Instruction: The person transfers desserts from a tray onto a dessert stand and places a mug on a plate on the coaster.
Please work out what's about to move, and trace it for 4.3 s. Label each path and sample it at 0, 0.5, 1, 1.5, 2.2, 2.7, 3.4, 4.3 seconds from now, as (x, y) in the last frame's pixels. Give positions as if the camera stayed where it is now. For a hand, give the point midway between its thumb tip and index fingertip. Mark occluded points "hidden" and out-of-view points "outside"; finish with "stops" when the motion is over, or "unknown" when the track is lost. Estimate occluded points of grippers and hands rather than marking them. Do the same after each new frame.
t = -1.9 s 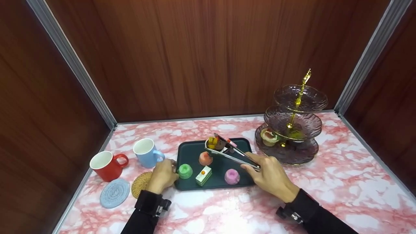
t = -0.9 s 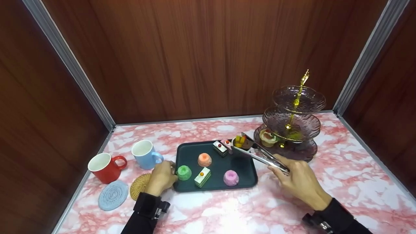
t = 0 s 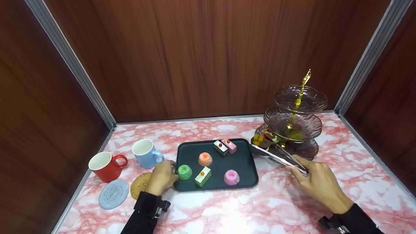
metal serving tongs: (281, 155) (291, 156) (302, 159) (308, 160) (307, 159) (309, 160) (313, 162) (322, 168)
fruit-topped chocolate tart: (260, 142) (269, 141) (281, 145) (286, 147) stops
right hand: (293, 160) (304, 161) (314, 163) (320, 164) (319, 164) (320, 165) (325, 165) (334, 173)

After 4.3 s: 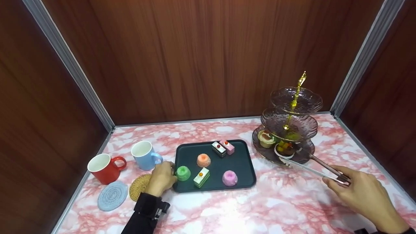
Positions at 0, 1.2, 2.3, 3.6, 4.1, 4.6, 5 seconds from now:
metal serving tongs: (318, 167) (280, 162) (258, 162) (249, 155) (251, 154) (257, 148) (265, 143)
pink cake slice: (227, 147) (227, 147) (227, 147) (227, 145) (228, 144) (232, 135) (238, 125)
right hand: (330, 172) (292, 165) (268, 166) (261, 161) (262, 159) (268, 152) (276, 147)

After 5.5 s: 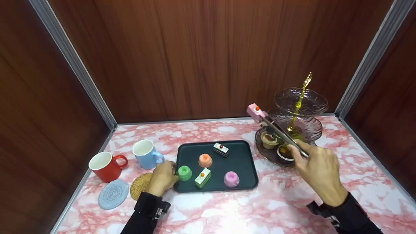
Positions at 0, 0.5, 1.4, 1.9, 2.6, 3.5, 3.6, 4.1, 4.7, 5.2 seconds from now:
metal serving tongs: (283, 135) (295, 133) (299, 135) (299, 132) (285, 136) (255, 152) (253, 153) (247, 158) stops
pink cake slice: (256, 112) (272, 111) (280, 118) stops
right hand: (295, 142) (305, 140) (309, 142) (310, 142) (297, 142) (267, 156) (265, 158) (260, 162) (258, 166) (260, 168)

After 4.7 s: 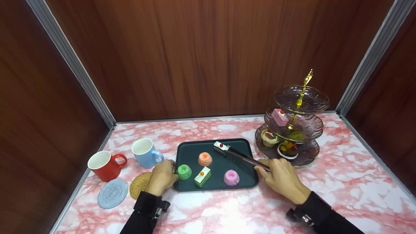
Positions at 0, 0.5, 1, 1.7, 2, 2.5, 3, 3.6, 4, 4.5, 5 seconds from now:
metal serving tongs: (246, 159) (247, 160) (249, 158) (259, 153) (271, 152) (295, 150) (316, 144) (336, 146) (343, 144) (330, 135) (323, 135)
chocolate cake slice: (221, 148) (222, 149) (224, 147) (230, 138) (240, 134) (260, 126) (282, 119) (301, 120) (313, 120) (306, 118) (301, 120)
right hand: (259, 165) (261, 167) (262, 164) (274, 158) (286, 159) (309, 159) (331, 156) (351, 158) (359, 155) (341, 140) (333, 140)

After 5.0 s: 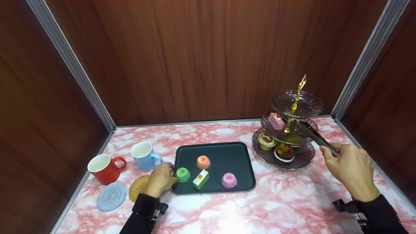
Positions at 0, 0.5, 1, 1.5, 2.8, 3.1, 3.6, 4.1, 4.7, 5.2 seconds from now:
metal serving tongs: (317, 138) (321, 140) (316, 144) (298, 147) (232, 178) (222, 183) (222, 184) (218, 186) (225, 180) (239, 172)
green cake slice: (201, 179) (201, 179) (201, 179) (201, 179) (201, 179) (201, 179) (201, 179) (199, 178) (206, 171) (219, 161)
right hand: (327, 143) (334, 148) (327, 155) (312, 157) (240, 181) (234, 185) (233, 187) (228, 188) (235, 180) (248, 174)

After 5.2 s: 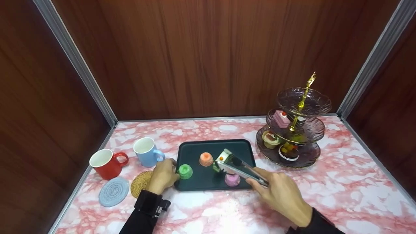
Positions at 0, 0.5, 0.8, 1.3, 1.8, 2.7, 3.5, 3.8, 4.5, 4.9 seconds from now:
metal serving tongs: (244, 170) (266, 160) (280, 153) (299, 145) (313, 141) (317, 139) (318, 140) (317, 139) (320, 140) (306, 141)
green cake slice: (222, 159) (242, 145) (255, 137) (276, 127) (291, 123) (298, 125) (303, 129) (300, 129) (296, 131) (296, 131)
right hand: (253, 173) (274, 163) (288, 157) (307, 150) (319, 147) (325, 145) (327, 148) (327, 148) (328, 146) (317, 148)

